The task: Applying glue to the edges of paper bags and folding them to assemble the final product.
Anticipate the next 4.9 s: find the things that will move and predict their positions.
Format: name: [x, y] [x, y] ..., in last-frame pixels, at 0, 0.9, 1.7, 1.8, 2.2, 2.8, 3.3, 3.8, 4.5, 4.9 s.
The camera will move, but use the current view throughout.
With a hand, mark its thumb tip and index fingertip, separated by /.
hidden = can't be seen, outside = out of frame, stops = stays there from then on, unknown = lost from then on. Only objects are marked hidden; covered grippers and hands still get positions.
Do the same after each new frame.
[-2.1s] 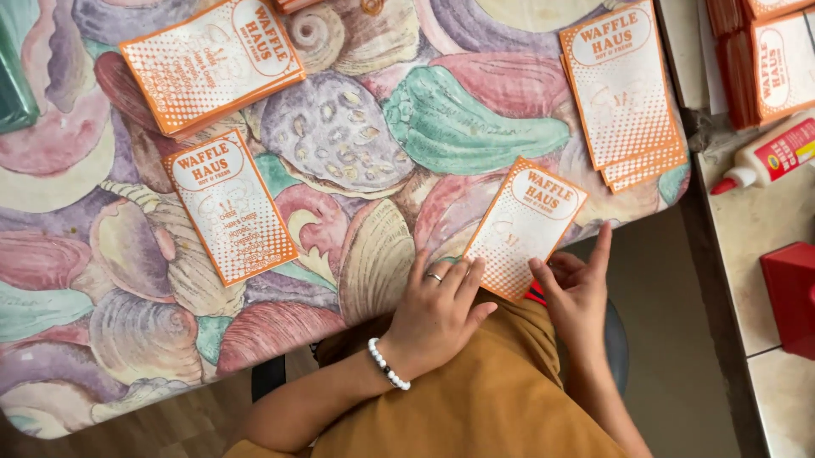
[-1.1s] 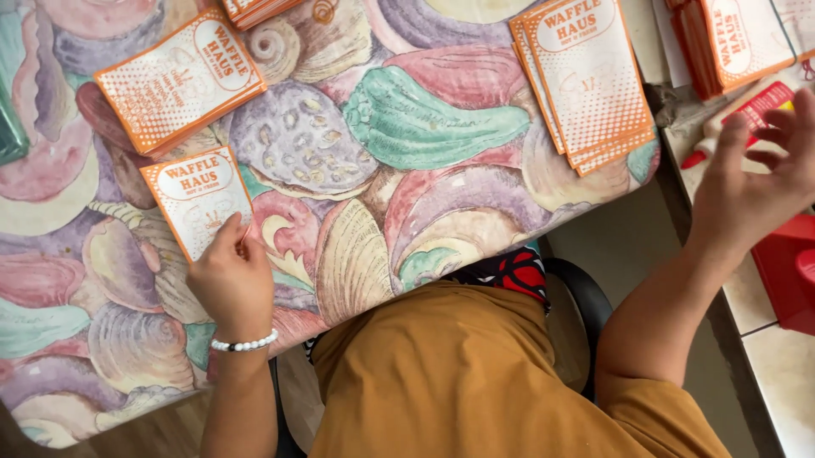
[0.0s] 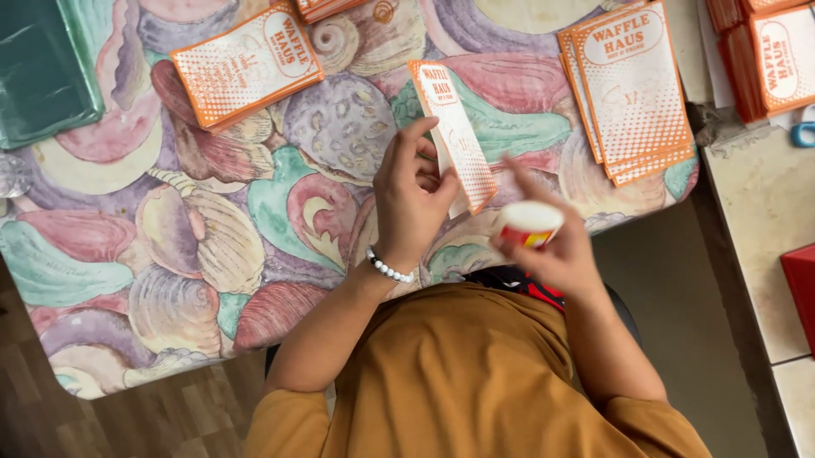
orange and white Waffle Haus paper bag: [453, 137] [446, 126] [424, 123] [423, 125] [415, 123] [414, 137] [417, 142] stops
white glue bottle with red nozzle: [527, 226] [542, 215] [499, 213] [494, 212] [476, 211] [469, 217] [477, 218] [499, 210] [538, 196] [534, 198]
left hand: [444, 172]/[431, 122] [412, 173]/[422, 154] [414, 194]/[433, 162] [416, 195]/[435, 161] [420, 206]/[436, 161] stops
right hand: [499, 246]/[508, 177] [493, 219]/[507, 160] unknown

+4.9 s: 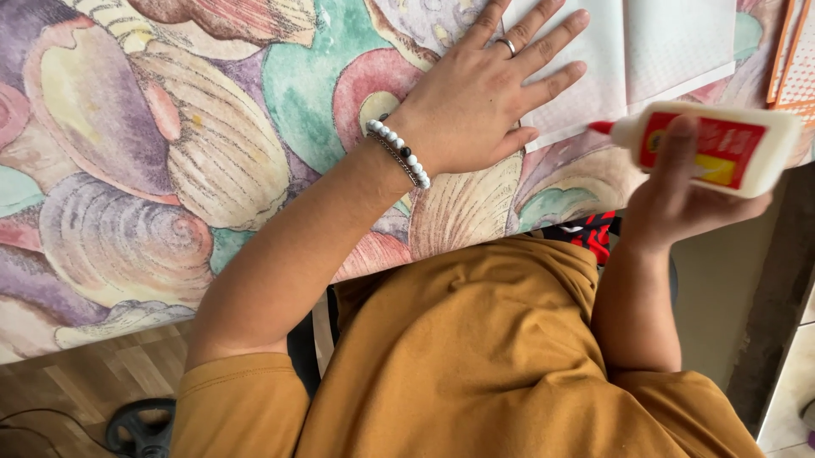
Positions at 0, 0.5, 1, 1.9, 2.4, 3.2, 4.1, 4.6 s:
orange and white Waffle Haus paper bag: [624, 42] [625, 45] [624, 45] [578, 36] [563, 42] [563, 53] [573, 56] [574, 58]
white glue bottle with red nozzle: [704, 148] [742, 136] [779, 142] [698, 186] [634, 186] [669, 171] [674, 170] [648, 180]
left hand: [538, 133]/[584, 67] [538, 132]/[582, 67] [542, 133]/[580, 66] [534, 152]/[562, 111] [522, 165]/[550, 108] stops
right hand: [689, 126]/[757, 154] [738, 118]/[801, 146] [814, 141]/outside [658, 161]/[692, 178] [595, 172]/[678, 188] [638, 156]/[712, 184] [650, 153]/[736, 181] [627, 161]/[713, 186]

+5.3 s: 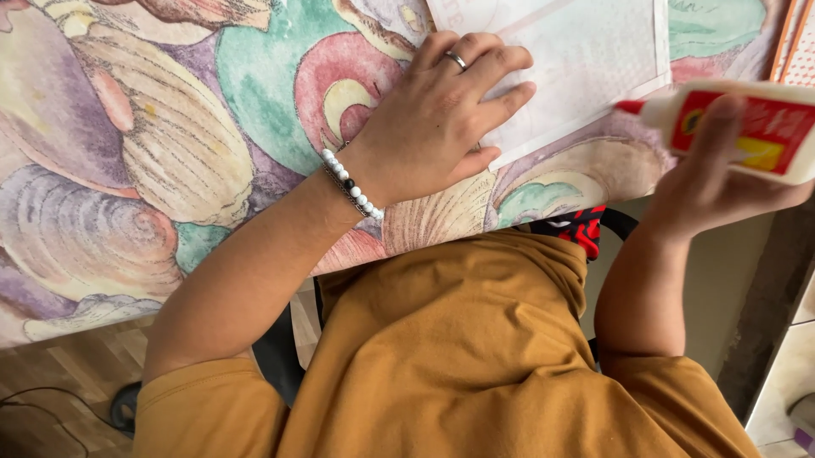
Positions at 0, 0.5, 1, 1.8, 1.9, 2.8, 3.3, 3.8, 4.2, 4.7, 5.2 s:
orange and white Waffle Haus paper bag: [556, 36] [556, 26] [578, 7] [630, 22] [635, 71] [637, 121] [713, 171] [743, 186] [710, 229] [724, 222] [738, 244]
white glue bottle with red nozzle: [739, 129] [774, 100] outside outside outside outside stops
left hand: [498, 152]/[525, 91] [499, 152]/[526, 89] [521, 122]/[530, 67] [539, 2]/outside [537, 65]/[581, 34] [569, 152]/[608, 34] [686, 214]/[667, 112] [719, 154]/[708, 127] [698, 170]/[683, 152] [724, 220]/[705, 172] [726, 227]/[709, 207]
right hand: [737, 104]/[795, 123] [793, 79]/outside outside outside outside [733, 116]/outside [776, 133]/outside outside [801, 168]/outside [796, 178]/outside unknown

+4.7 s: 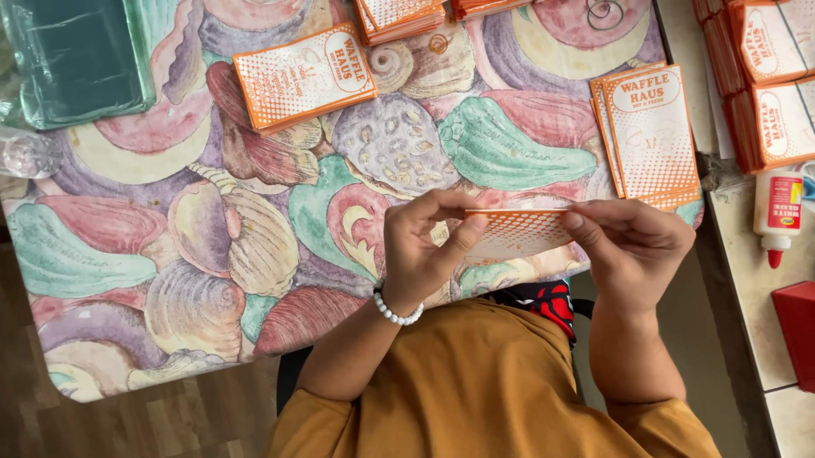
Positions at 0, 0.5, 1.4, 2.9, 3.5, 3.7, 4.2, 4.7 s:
orange and white Waffle Haus paper bag: [520, 233] [490, 225] [543, 216] [563, 229] [554, 230] [552, 225] [506, 188] [492, 186]
left hand: [486, 218]/[482, 204] [481, 218]/[476, 212] [461, 190]/[456, 185] [465, 207]/[463, 199] [464, 206]/[461, 198] [462, 201]/[460, 193] [475, 229]/[470, 181] [474, 228]/[465, 179]
right hand: [563, 215]/[581, 207] [507, 211]/[577, 127] [607, 229]/[648, 140] [650, 215]/[736, 166] [661, 206]/[747, 169] [655, 198]/[736, 162] [542, 151]/[546, 134] [487, 180]/[486, 154]

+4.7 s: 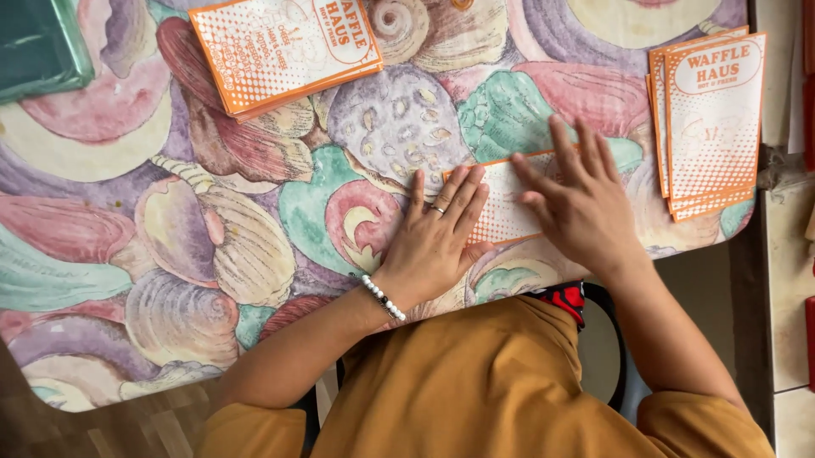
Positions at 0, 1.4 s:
orange and white Waffle Haus paper bag: [520, 198] [687, 187]
left hand: [496, 246]/[488, 186] [596, 265]/[586, 226]
right hand: [516, 193]/[514, 157] [692, 221]/[752, 177]

